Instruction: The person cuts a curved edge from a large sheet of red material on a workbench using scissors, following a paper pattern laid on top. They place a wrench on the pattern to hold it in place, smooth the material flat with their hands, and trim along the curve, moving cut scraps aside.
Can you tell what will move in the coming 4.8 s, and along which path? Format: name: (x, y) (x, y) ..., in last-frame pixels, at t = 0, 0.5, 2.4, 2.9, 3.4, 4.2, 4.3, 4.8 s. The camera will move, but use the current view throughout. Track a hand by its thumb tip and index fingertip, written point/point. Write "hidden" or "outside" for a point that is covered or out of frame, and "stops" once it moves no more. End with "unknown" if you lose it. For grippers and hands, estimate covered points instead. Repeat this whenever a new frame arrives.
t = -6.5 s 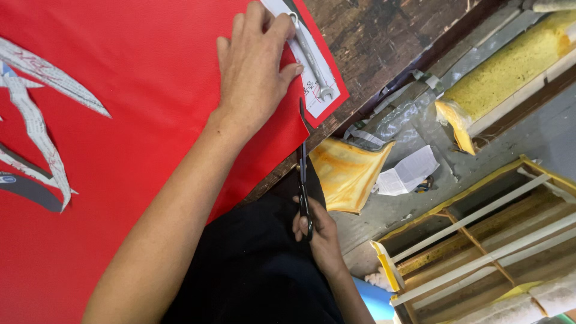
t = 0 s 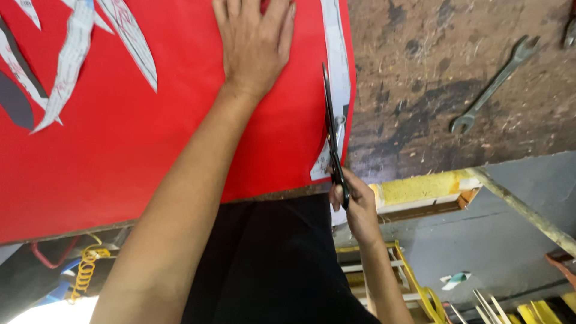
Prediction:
black-handled scissors: (334, 144) (335, 133) (335, 109) (335, 98) (336, 89) (333, 71) (333, 70) (337, 52)
right hand: (335, 186)/(330, 169) (336, 176)/(333, 160) (337, 155)/(332, 139) (339, 148)/(333, 131) (341, 139)/(335, 122) (341, 124)/(336, 107) (342, 121)/(337, 103) (346, 108)/(342, 88)

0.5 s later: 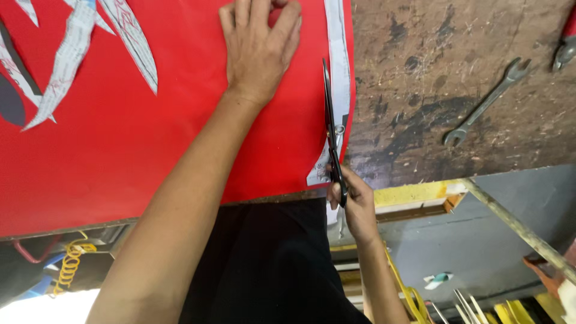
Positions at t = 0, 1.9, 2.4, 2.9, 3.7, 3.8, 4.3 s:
black-handled scissors: (332, 140) (333, 118) (334, 107) (335, 98) (333, 81) (334, 80) (338, 62)
right hand: (332, 184)/(329, 167) (334, 164)/(329, 147) (336, 157)/(331, 139) (338, 149)/(333, 131) (339, 134)/(334, 116) (340, 131)/(335, 112) (345, 118)/(341, 98)

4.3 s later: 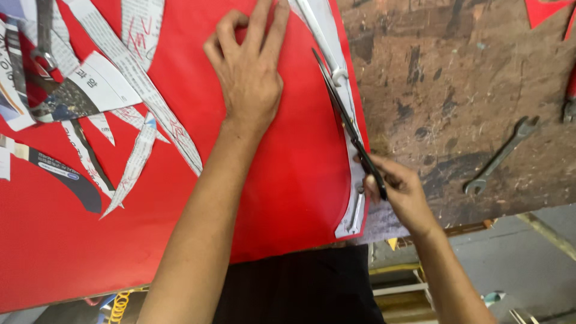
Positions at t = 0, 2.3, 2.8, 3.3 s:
black-handled scissors: (353, 131) (369, 92) (374, 79) (378, 61)
left hand: (260, 57)/(278, 4) outside outside unknown
right hand: (365, 181)/(359, 160) (403, 134)/(395, 117) (424, 122)/(408, 105) (434, 101)/(421, 82)

